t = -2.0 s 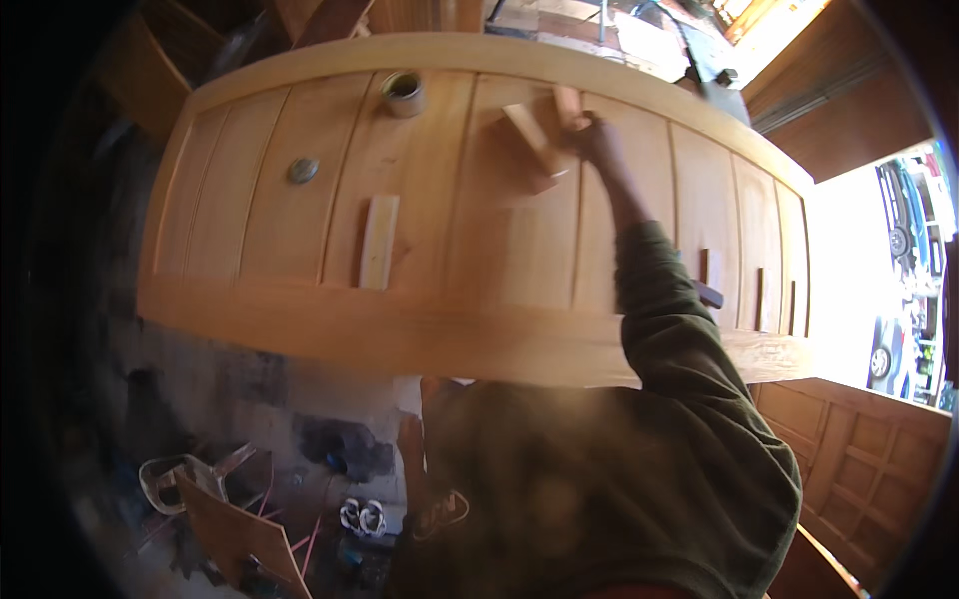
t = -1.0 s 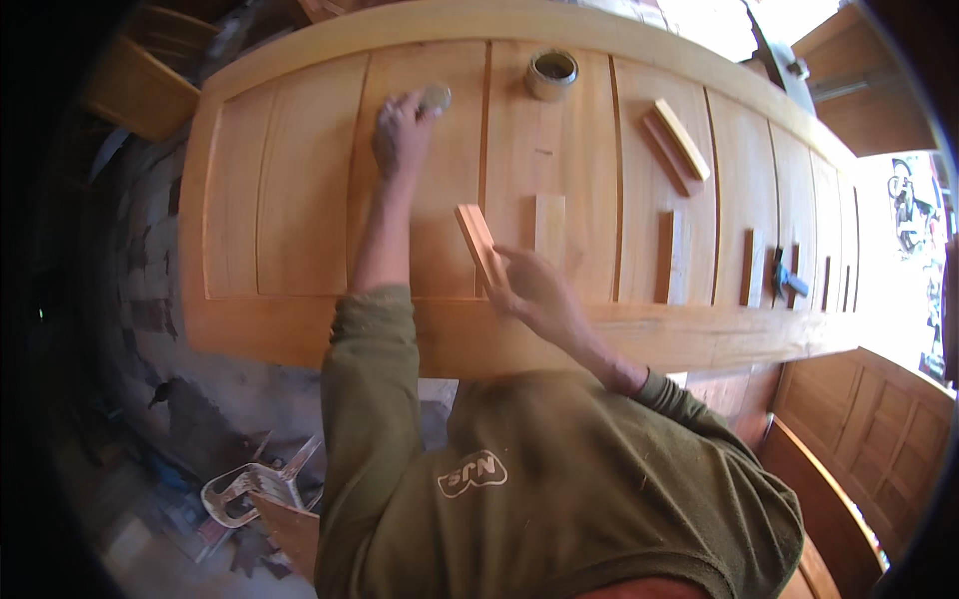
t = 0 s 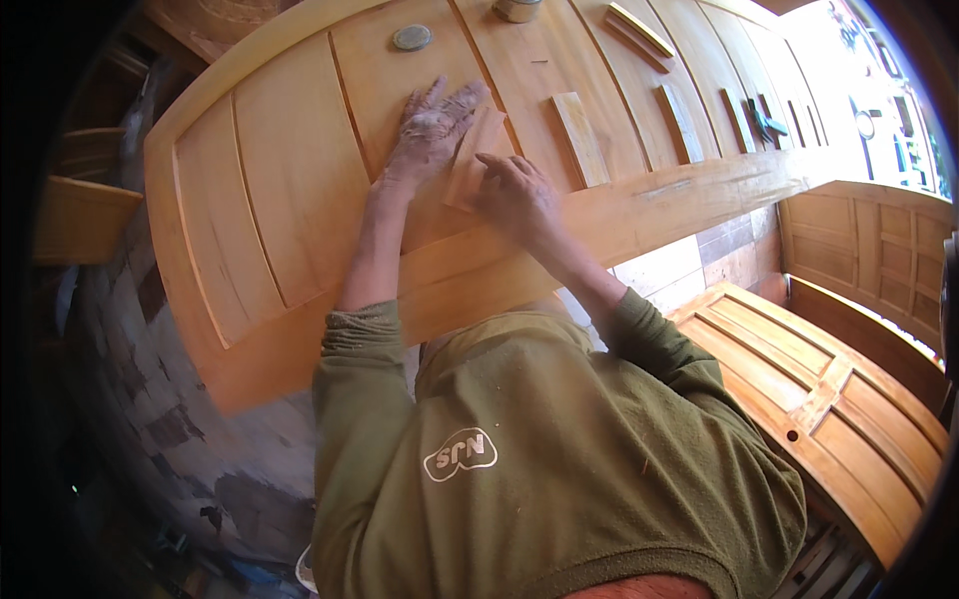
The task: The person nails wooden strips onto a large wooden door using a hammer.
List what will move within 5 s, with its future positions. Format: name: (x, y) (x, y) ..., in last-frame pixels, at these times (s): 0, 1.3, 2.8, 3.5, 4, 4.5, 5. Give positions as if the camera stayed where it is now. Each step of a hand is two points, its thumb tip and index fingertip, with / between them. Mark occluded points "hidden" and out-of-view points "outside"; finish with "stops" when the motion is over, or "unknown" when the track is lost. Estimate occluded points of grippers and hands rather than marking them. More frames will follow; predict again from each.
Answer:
reddish wooden strip: (475, 157) (460, 181) (453, 177) (452, 179) (461, 178) (451, 188) (456, 178)
left hand: (467, 119)/(477, 93) (440, 150)/(440, 124) (441, 143)/(426, 124) (441, 147)/(427, 126) (443, 148)/(429, 126) (443, 147)/(426, 123) (442, 175)/(439, 148)
right hand: (477, 193)/(482, 157) (489, 205)/(485, 180) (485, 222)/(484, 208) (486, 216)/(486, 206) (496, 191)/(495, 175) (560, 67)/(561, 59) (516, 133)/(518, 130)

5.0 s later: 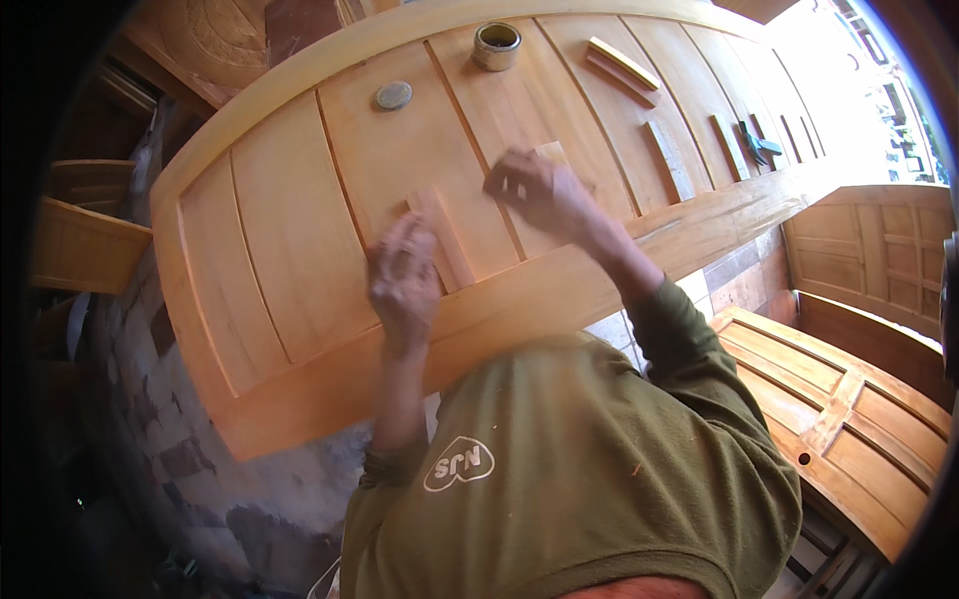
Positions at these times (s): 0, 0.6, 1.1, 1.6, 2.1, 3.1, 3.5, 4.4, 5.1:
claw hammer: (758, 144) (758, 144) (758, 144) (760, 145) (796, 165) (624, 280) (625, 291) (637, 287) (636, 289)
left hand: (427, 239)/(421, 213) (467, 328)/(474, 321) (399, 325)/(395, 325) (400, 329)/(393, 329) (399, 329)/(394, 333) (413, 329)/(404, 326) stops
right hand: (499, 189)/(500, 186) (638, 225)/(641, 208) (759, 163)/(757, 143) (759, 152)/(756, 132) (775, 180)/(778, 175) (617, 255)/(616, 261) (615, 252)/(612, 258) (627, 247)/(622, 251) (624, 254)/(618, 262)

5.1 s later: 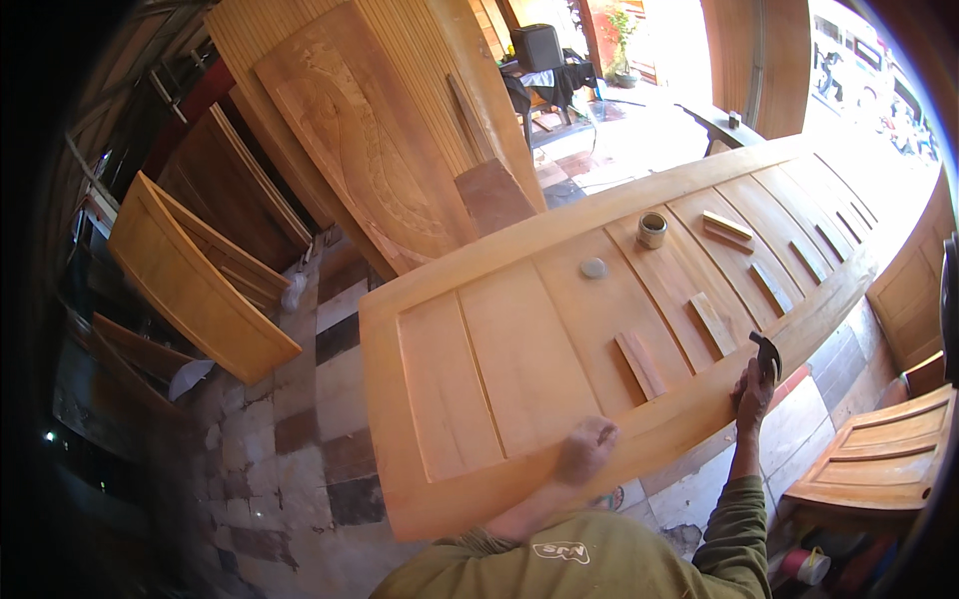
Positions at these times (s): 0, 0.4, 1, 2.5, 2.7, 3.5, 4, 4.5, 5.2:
left hand: (615, 431)/(607, 427) (614, 426)/(607, 423) (611, 427)/(604, 424) (617, 430)/(609, 426) (618, 430)/(610, 425) (611, 422)/(609, 419) (623, 375)/(621, 370) (640, 368)/(640, 363) (640, 370)/(640, 365)

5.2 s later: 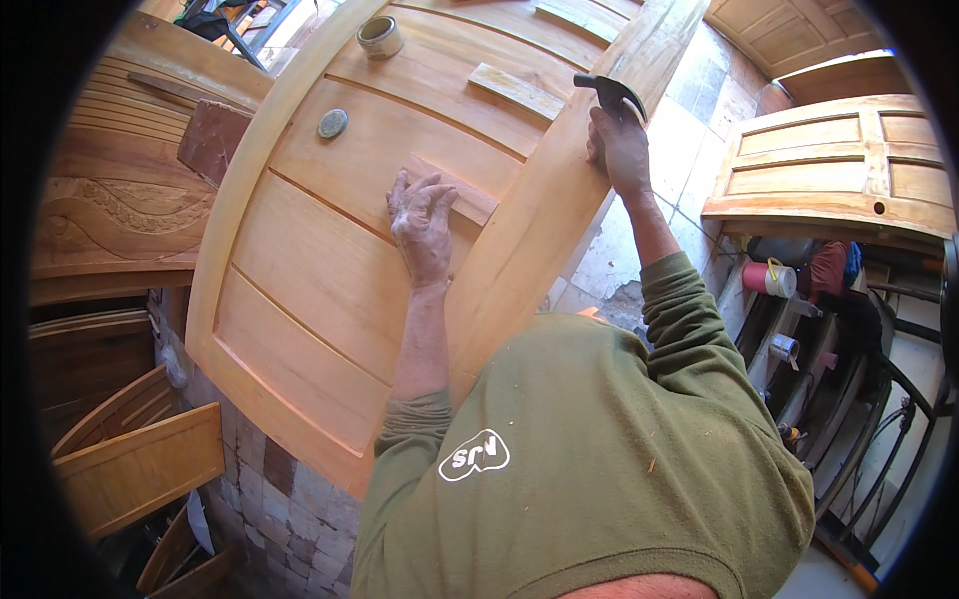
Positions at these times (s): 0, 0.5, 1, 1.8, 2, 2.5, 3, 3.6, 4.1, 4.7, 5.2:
claw hammer: (611, 96) (613, 96) (520, 175) (487, 176) (483, 185) (535, 154) (548, 146) (559, 157) (540, 166) (539, 162) (513, 159)
left hand: (455, 196)/(450, 191) (457, 195)/(451, 190) (459, 199)/(456, 194) (462, 202)/(458, 196) (463, 201)/(461, 196) (426, 185)/(419, 171) (422, 181)/(403, 170) (403, 184)/(394, 174) (403, 161)/(395, 165) (413, 160)/(407, 163) (414, 162)/(407, 166)
right hand: (594, 108)/(595, 109) (596, 109)/(597, 110) (519, 202)/(509, 170) (486, 206)/(488, 179) (487, 212)/(486, 184) (531, 181)/(532, 164) (548, 162)/(543, 162) (561, 186)/(562, 161) (552, 202)/(543, 169) (556, 193)/(546, 164) (530, 186)/(516, 153)

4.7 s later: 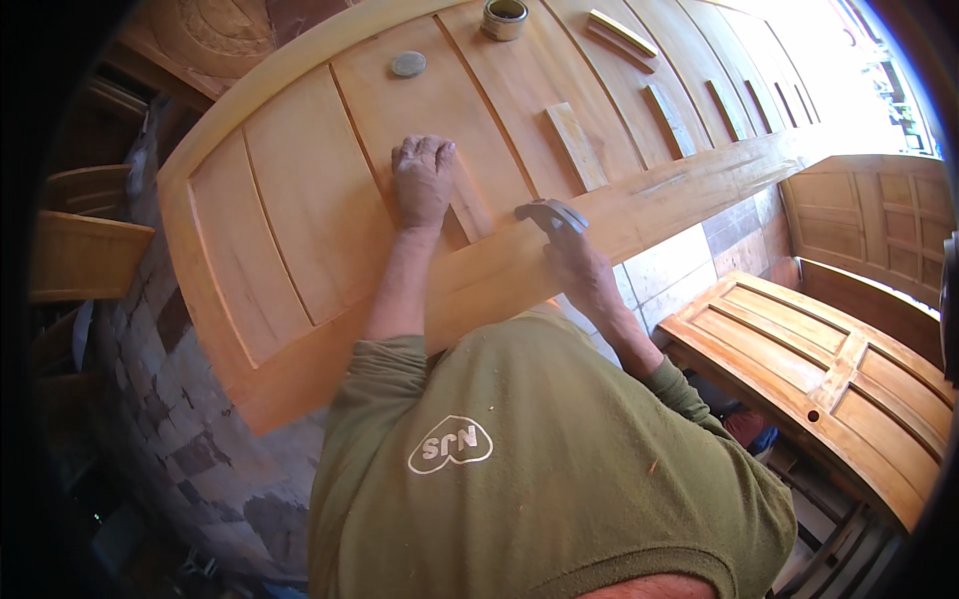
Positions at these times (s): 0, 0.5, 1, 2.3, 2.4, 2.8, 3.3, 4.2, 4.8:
claw hammer: (553, 217) (534, 204) (502, 190) (554, 192) (496, 213) (500, 212) (497, 197) (490, 213) (550, 185)
right hand: (549, 251)/(557, 222) (533, 236)/(540, 200) (503, 227)/(510, 192) (518, 220)/(518, 203) (516, 227)/(515, 220) (505, 236)/(501, 203) (501, 231)/(495, 200) (493, 233)/(494, 197) (550, 210)/(555, 199)

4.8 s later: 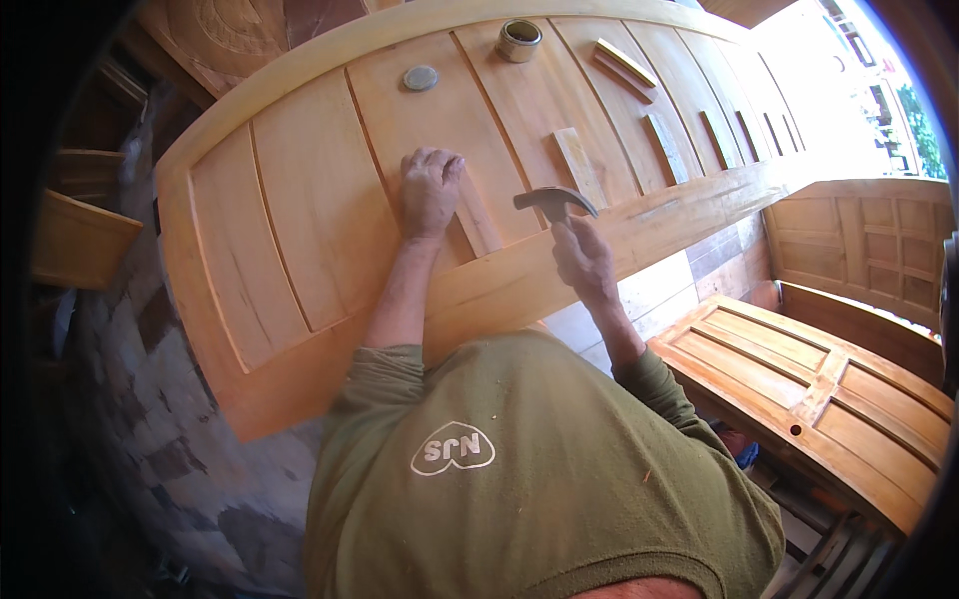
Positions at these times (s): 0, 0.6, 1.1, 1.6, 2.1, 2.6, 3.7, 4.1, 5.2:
claw hammer: (554, 205) (575, 212) (570, 214) (572, 217) (637, 180) (643, 184) (646, 179) (660, 177) (664, 178)
pale wooden strip: (626, 63) (626, 63) (626, 63) (626, 63) (626, 63) (630, 63) (441, 157) (316, 215) (356, 265)
left hand: (460, 161)/(453, 159) (471, 181)/(446, 158) (457, 174)/(437, 162) (459, 168)/(440, 156) (452, 129)/(435, 118) (609, 73)/(611, 53) (424, 151)/(432, 149) (319, 223)/(310, 228) (349, 229)/(344, 207)
right hand: (554, 229)/(558, 219) (570, 235)/(567, 231) (567, 243)/(566, 233) (571, 245)/(568, 230) (624, 202)/(629, 185) (631, 200)/(644, 188) (636, 196)/(634, 186) (650, 192)/(647, 188) (657, 192)/(650, 192)

